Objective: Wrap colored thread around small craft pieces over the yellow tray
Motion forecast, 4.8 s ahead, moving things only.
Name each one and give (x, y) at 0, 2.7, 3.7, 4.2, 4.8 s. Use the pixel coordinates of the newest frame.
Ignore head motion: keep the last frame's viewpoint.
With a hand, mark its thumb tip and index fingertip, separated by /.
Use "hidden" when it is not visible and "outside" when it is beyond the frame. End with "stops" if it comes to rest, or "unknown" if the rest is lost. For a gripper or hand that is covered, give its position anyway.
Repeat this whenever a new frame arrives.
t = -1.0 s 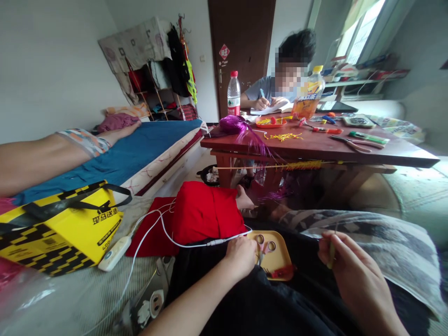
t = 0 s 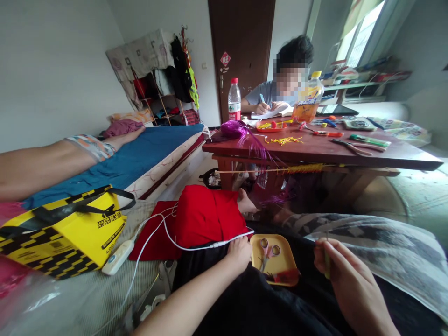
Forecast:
green-handled needle tool: (327, 261) (283, 305) (302, 313) (283, 302) (294, 325)
left hand: (254, 253)/(252, 245) outside outside outside/(300, 331) outside
right hand: (321, 244)/(317, 243) (281, 318)/outside (299, 287)/(306, 312) (286, 316)/(306, 333) (278, 297)/(295, 322)

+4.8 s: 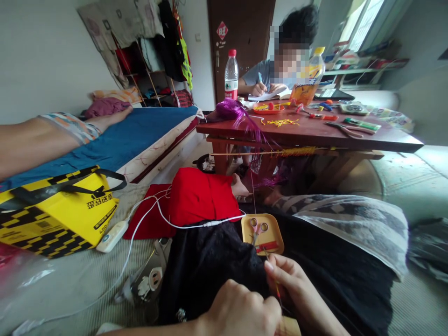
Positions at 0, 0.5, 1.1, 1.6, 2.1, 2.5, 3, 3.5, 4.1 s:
green-handled needle tool: (276, 283) (290, 256) (285, 228) (281, 212) (273, 219) (266, 226) (257, 234) stops
small pink-handled scissors: (257, 230) (257, 230) (257, 230) (257, 230) (257, 230) (257, 230) (253, 224) (292, 225) (265, 244)
small yellow cord craft piece: (278, 291) (293, 258) hidden hidden (245, 223) (245, 229) (239, 222) (240, 223) (251, 230)
wooden thread spool: (288, 327) (279, 288) hidden hidden hidden hidden hidden hidden hidden
left hand: outside/(260, 317) (293, 320)/(263, 266) (252, 241)/(254, 243) (273, 237)/(274, 241) (236, 219)/(232, 224) (235, 217)/(234, 223) (232, 214)/(232, 222) (239, 216)/(240, 227) (250, 224)/(250, 236)
right hand: (263, 261)/(276, 280) (287, 235)/(291, 253) (292, 220)/(294, 233) (279, 223)/(281, 234) (261, 228)/(262, 224) (261, 245)/(263, 242) (255, 229)/(253, 223) (306, 231)/(303, 230) (261, 257)/(255, 255)

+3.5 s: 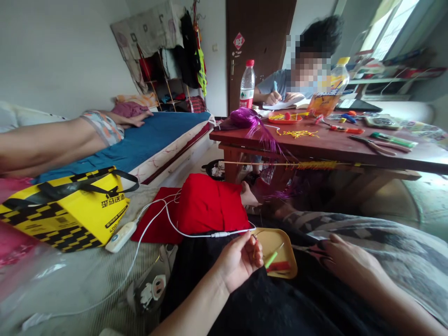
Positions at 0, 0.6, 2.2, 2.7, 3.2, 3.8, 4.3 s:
small pink-handled scissors: (315, 250) (293, 281) (292, 258) (286, 249) (277, 240) stops
small yellow cord craft piece: (253, 239) (265, 248) (262, 239) hidden hidden (271, 255) (271, 255)
left hand: (252, 231)/(253, 243) (265, 241)/(264, 255) (256, 222)/(262, 224) (242, 210)/(238, 221) (253, 229)/(249, 242) (268, 248)/(262, 263) (272, 253)/(265, 267)
right hand: (327, 255)/(323, 253) (277, 282)/(269, 276) (279, 250)/(288, 267) (280, 241)/(281, 235) (268, 263)/(266, 257) (280, 245)/(278, 266) (280, 248)/(278, 272)

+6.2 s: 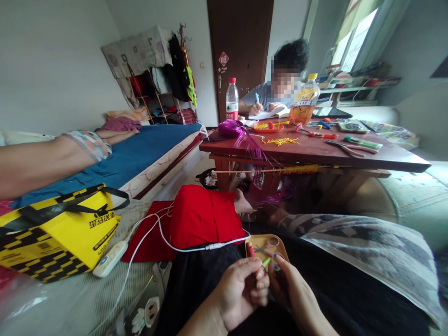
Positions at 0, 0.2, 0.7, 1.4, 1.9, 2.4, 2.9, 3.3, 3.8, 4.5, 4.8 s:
small yellow cord craft piece: (264, 264) (265, 263) (267, 259) (264, 262) (253, 251) (251, 253) hidden hidden hidden hidden (257, 260)
left hand: (263, 263)/(258, 279) (262, 262)/(257, 285) (255, 255)/(255, 276) (263, 259)/(265, 284) (256, 252)/(252, 268) (255, 253)/(250, 268) (257, 256)/(257, 278) (259, 264)/(265, 285) (259, 268)/(266, 283) (260, 264)/(262, 283) (256, 256)/(256, 275)
right hand: (281, 253)/(277, 278) (279, 264)/(273, 268) (271, 258)/(260, 265) (265, 264)/(262, 274) (283, 275)/(273, 279) (279, 270)/(267, 262) (273, 257)/(270, 279) (274, 254)/(273, 277) (275, 257)/(271, 277) (276, 255)/(269, 272) (278, 252)/(273, 272)

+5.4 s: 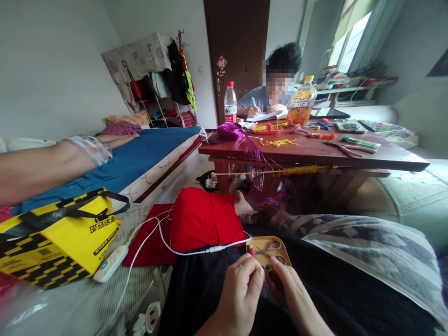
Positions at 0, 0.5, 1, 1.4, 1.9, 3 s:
red lighter: (272, 274) (272, 274) (282, 261) (276, 276) (272, 278) (272, 278)
left hand: (262, 267)/(264, 288) (261, 266)/(264, 286) (259, 260)/(259, 281) (252, 257)/(248, 268) (258, 260)/(255, 277) (265, 258)/(263, 263)
right hand: (274, 256)/(270, 277) (274, 259)/(271, 277) (279, 250)/(274, 272) (278, 274)/(268, 265) (268, 256)/(267, 264) (269, 256)/(268, 265)

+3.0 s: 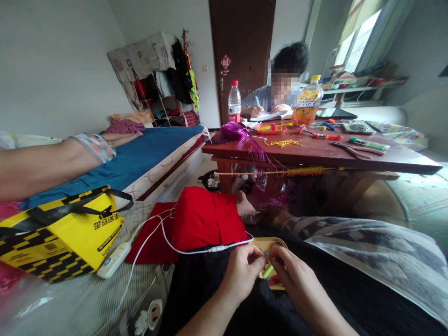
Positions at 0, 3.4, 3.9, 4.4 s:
left hand: (268, 258)/(266, 263) (240, 197)/(237, 198) unknown
right hand: (273, 257)/(271, 266) (256, 146)/(251, 148) (249, 139)/(244, 142) (246, 152)/(245, 153)

